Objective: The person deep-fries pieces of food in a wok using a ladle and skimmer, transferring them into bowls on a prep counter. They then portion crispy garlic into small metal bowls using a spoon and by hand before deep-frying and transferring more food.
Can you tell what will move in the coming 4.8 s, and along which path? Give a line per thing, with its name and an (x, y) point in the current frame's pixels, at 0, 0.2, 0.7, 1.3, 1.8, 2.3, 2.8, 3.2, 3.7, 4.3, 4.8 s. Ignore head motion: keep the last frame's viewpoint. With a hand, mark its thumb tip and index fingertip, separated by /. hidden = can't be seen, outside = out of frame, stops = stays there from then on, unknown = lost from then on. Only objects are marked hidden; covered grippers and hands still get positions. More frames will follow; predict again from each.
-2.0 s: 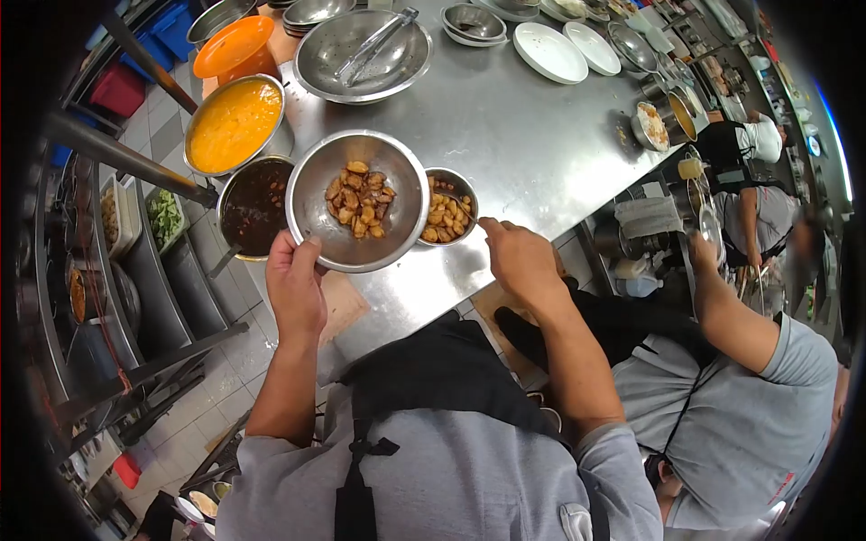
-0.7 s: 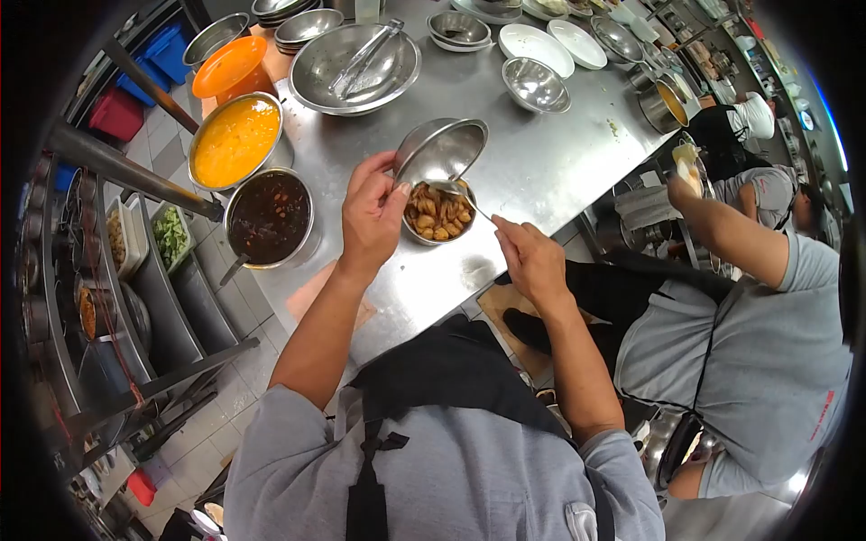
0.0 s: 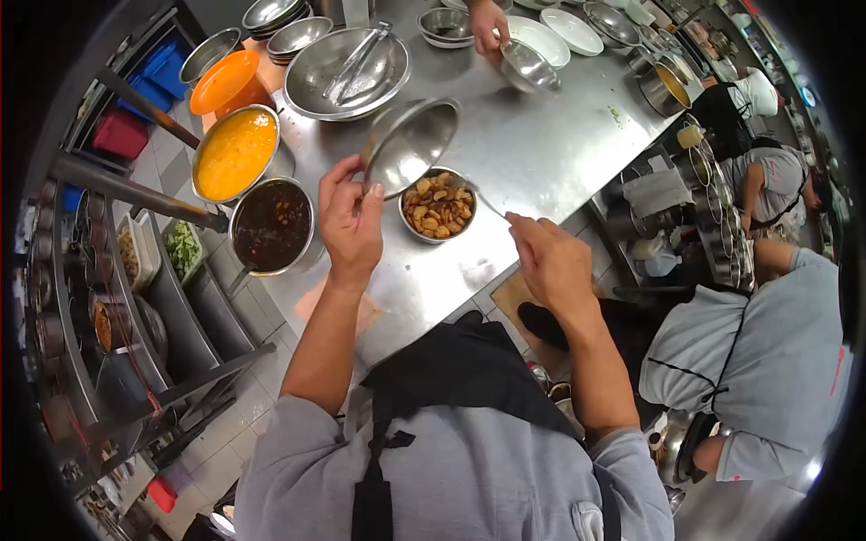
shallow steel bowl: (410, 147) (352, 127) (306, 34) (306, 26) (306, 26) hidden hidden hidden hidden hidden hidden
small steel pot of crispy garlic: (438, 206) (438, 206) (438, 206) (438, 206) (491, 274) (508, 501) outside outside outside stops
left hand: (373, 184)/(367, 194) (333, 171)/(329, 183) (290, 49)/(290, 49) (404, 153)/(405, 156) (463, 238)/(463, 238) (524, 484)/(521, 481) (459, 473)/(457, 465) (489, 403)/(487, 393) (490, 428)/(489, 421) (484, 429)/(485, 420) (490, 433)/(491, 422)
right hand: (517, 231)/(511, 214) (508, 218)/(494, 202) (494, 224)/(510, 187) (466, 240)/(464, 246) (507, 298)/(504, 303) (496, 508)/(490, 505) outside outside outside outside outside

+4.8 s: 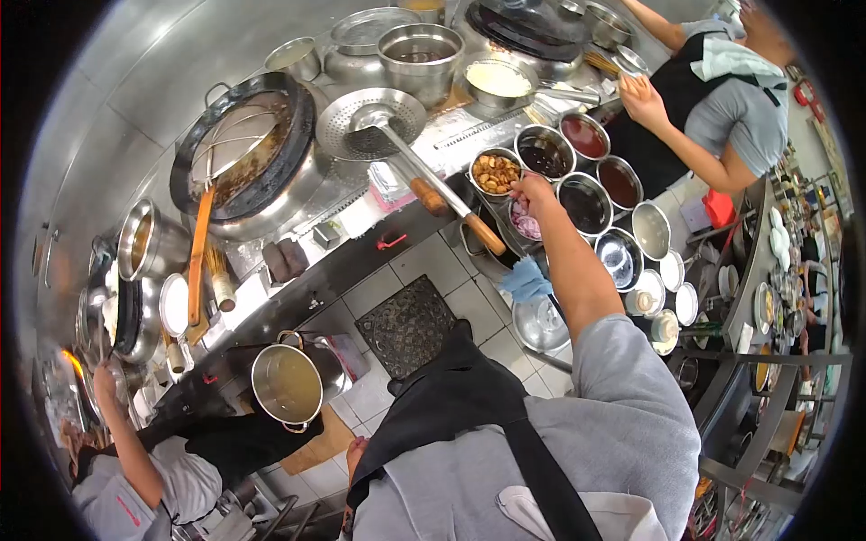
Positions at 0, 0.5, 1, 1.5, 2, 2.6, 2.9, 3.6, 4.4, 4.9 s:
left hand: (368, 430)/(366, 429) (376, 400)/(374, 400) (490, 159)/(494, 166) (514, 152)/(508, 158) (522, 148)/(519, 154) (502, 136)/(494, 127) (504, 218)/(507, 207) (448, 325)/(441, 313) (389, 415)/(400, 419) (387, 442)/(386, 435)
right hand: (510, 183)/(510, 175) (519, 169)/(514, 171) (517, 167)/(512, 171) (519, 172)/(513, 179) (521, 172)/(515, 177) (531, 228)/(537, 218) (513, 310)/(520, 310) (505, 278)/(504, 283) (498, 332)/(506, 334) (477, 344)/(480, 342)

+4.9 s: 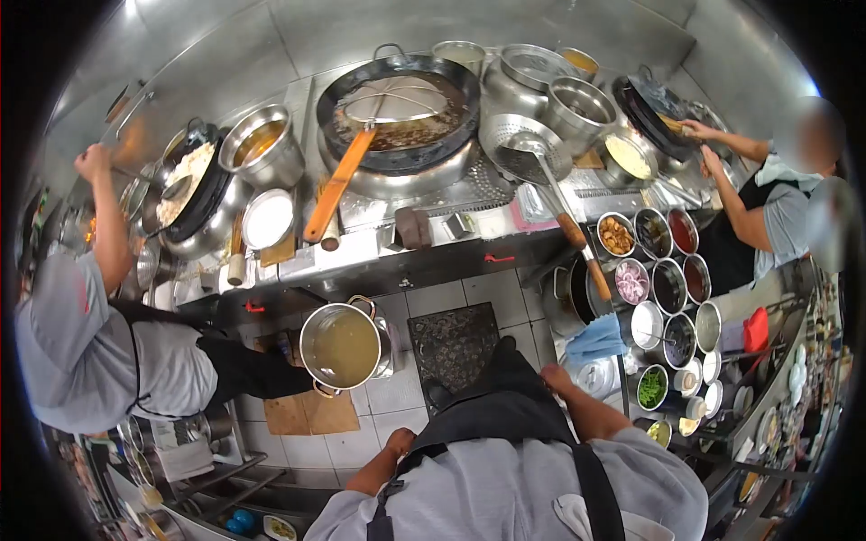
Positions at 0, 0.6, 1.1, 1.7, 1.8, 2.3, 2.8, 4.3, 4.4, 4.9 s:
mesh skimmer with wooden handle: (369, 128) (369, 128) (368, 128) (321, 92) (322, 102) (364, 118) (351, 123) (341, 119) (347, 118) (365, 126)
long steel ladle: (568, 214) (568, 214) (568, 214) (568, 214) (568, 214) (568, 214) (568, 214) (560, 153) (544, 142) (477, 151)
left hand: (421, 438)/(422, 431) (454, 341)/(449, 333) (358, 188)/(339, 160) (328, 157)/(319, 140) (335, 166)/(328, 154) (382, 160)/(377, 155) (366, 171)/(362, 163) (359, 183)/(350, 171) (363, 186)/(354, 173) (376, 191)/(367, 180)
right hand: (538, 376)/(540, 376) (515, 333)/(516, 334) (545, 330)/(535, 336) (544, 344)/(538, 348) (543, 343)/(538, 347) (545, 344)/(540, 346) (537, 352)/(531, 349) (592, 252)/(586, 235) (578, 232)/(574, 215) (496, 215)/(498, 206)

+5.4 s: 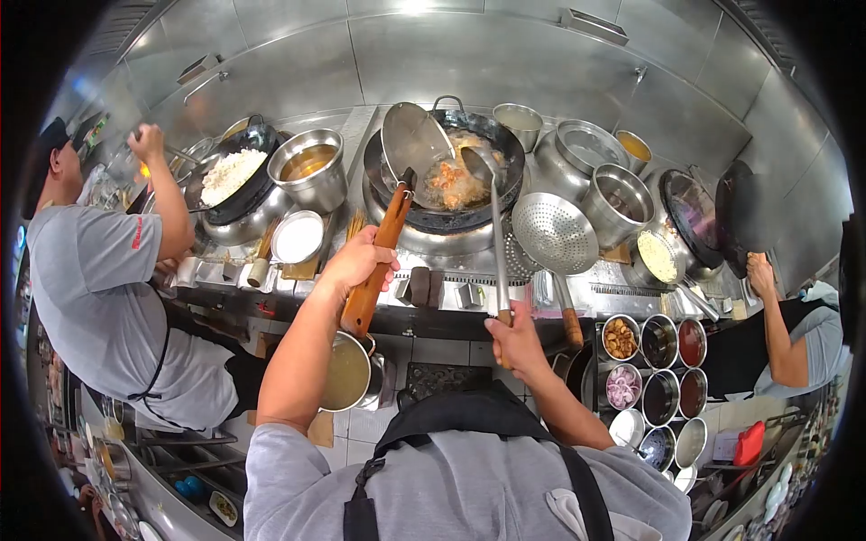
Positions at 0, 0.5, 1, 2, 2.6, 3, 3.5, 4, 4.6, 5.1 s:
mesh skimmer with wooden handle: (406, 185) (401, 195) (390, 182) (417, 186) (460, 186) (459, 196) (436, 189) (410, 188) stops
long steel ladle: (498, 241) (495, 215) (510, 241) (523, 194) (491, 216) (549, 238) (595, 291) (591, 297) (599, 280) (582, 286)
bunch of golden fried pieces: (429, 177) (432, 180) (418, 167) (430, 162) (464, 141) (526, 148) (558, 245) stops
left hand: (396, 255)/(391, 242) (393, 255)/(392, 246) (392, 247)/(388, 238) (418, 265)/(416, 252) (456, 278)/(449, 262) (440, 294)/(435, 274) (421, 284)/(413, 267) (403, 278)/(394, 263) (398, 286)/(390, 271) (397, 282)/(389, 264)
right hand: (484, 319)/(494, 306) (503, 299)/(511, 282) (557, 327)/(563, 298) (528, 301)/(533, 277) (515, 266)/(502, 258) (567, 329)/(555, 306) (589, 356)/(595, 343) (598, 370)/(609, 351) (599, 346)/(608, 330) (591, 351)/(603, 331)

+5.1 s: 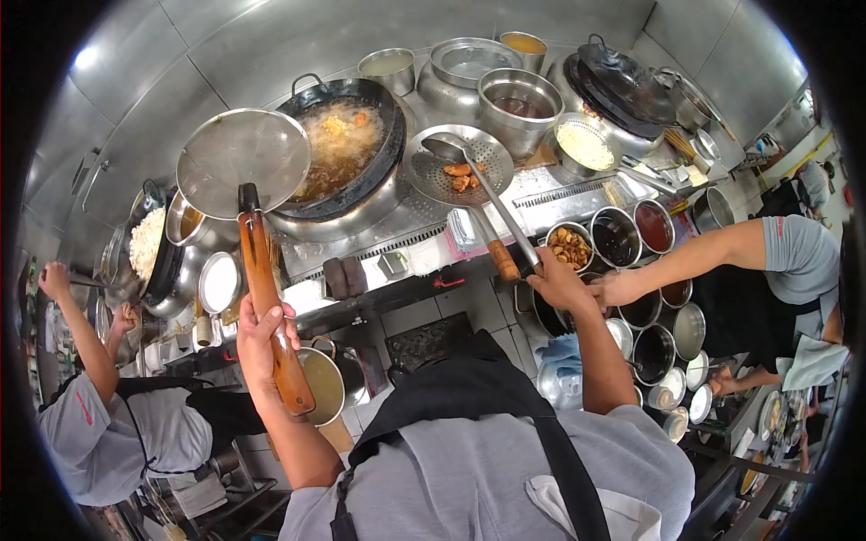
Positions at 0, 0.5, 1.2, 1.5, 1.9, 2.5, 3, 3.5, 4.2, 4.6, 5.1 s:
mesh skimmer with wooden handle: (249, 206) (242, 213) (244, 210) (243, 212) (200, 208) (225, 170) (229, 173) (220, 190) (227, 201) (243, 199) (216, 208)
long steel ladle: (502, 210) (505, 206) (522, 214) (527, 195) (463, 159) (351, 126) (302, 143) (301, 149) (314, 152) (313, 178) (366, 127)
bunch of golden fried pieces: hidden hidden hidden hidden hidden hidden hidden (266, 140) (264, 166) (272, 165) (253, 171)
left hand: (278, 306)/(269, 289) (272, 313)/(264, 299) (272, 312)/(265, 297) (273, 313)/(265, 297) (247, 288)/(234, 270) (246, 221)/(243, 216) (255, 219)/(250, 212) (253, 235)/(247, 229) (263, 244)/(257, 240) (273, 244)/(267, 240) (250, 260)/(243, 254)
right hand: (532, 280)/(539, 253) (531, 279)/(536, 260) (546, 303)/(547, 278) (553, 297)/(556, 269) (506, 266)/(508, 236) (367, 164)/(378, 160) (312, 163)/(318, 165) (326, 185)/(334, 179) (369, 207)/(369, 177) (339, 203)/(341, 205) (411, 193)/(412, 162)

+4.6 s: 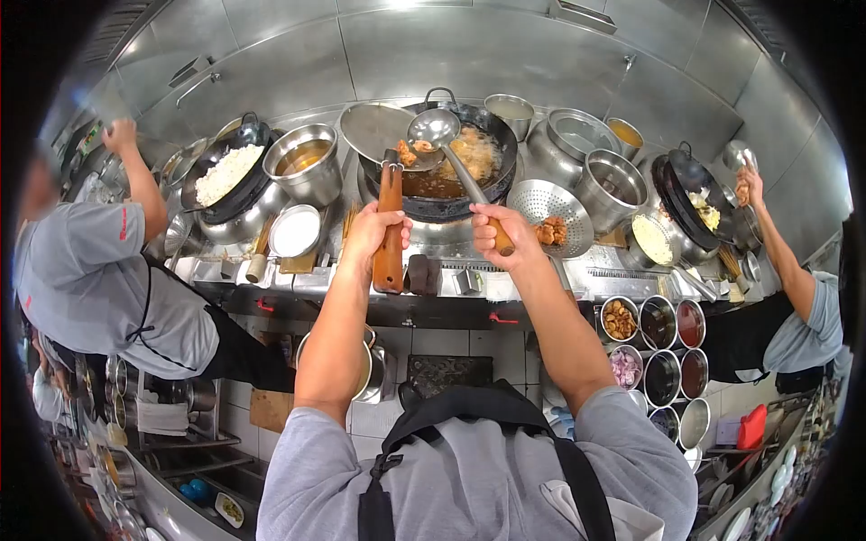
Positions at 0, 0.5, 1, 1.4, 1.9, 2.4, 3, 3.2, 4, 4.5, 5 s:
mesh skimmer with wooden handle: (391, 162) (362, 157) (388, 128) (395, 164) (384, 166) (400, 144) (398, 150) (378, 147) (387, 181) (392, 170) (388, 176)
long steel ladle: (464, 176) (508, 156) (514, 186) (585, 235) (554, 197) (463, 181) (599, 226) (600, 228) (485, 217) (478, 220) (481, 188)
bunch of golden fried pieces: (411, 150) (392, 147) (489, 139) (562, 190) (552, 223) stops
left hand: (402, 213)/(395, 208) (374, 217)/(365, 209) (395, 212)/(386, 192) (399, 222)/(393, 213) (394, 230)/(385, 221) (407, 227)/(396, 210) (388, 238)/(382, 223) (376, 238)/(368, 219) (396, 242)/(389, 233) (400, 243)/(393, 227) (397, 235)/(391, 226)
right hand: (478, 205)/(476, 208) (525, 224)/(533, 200) (537, 221)/(524, 208) (583, 311)/(590, 294) (568, 295)/(576, 273) (476, 225)/(472, 226) (605, 312)/(602, 293) (599, 312)/(601, 291) (498, 289)/(504, 269) (481, 279)/(487, 265) (500, 273)/(511, 247)

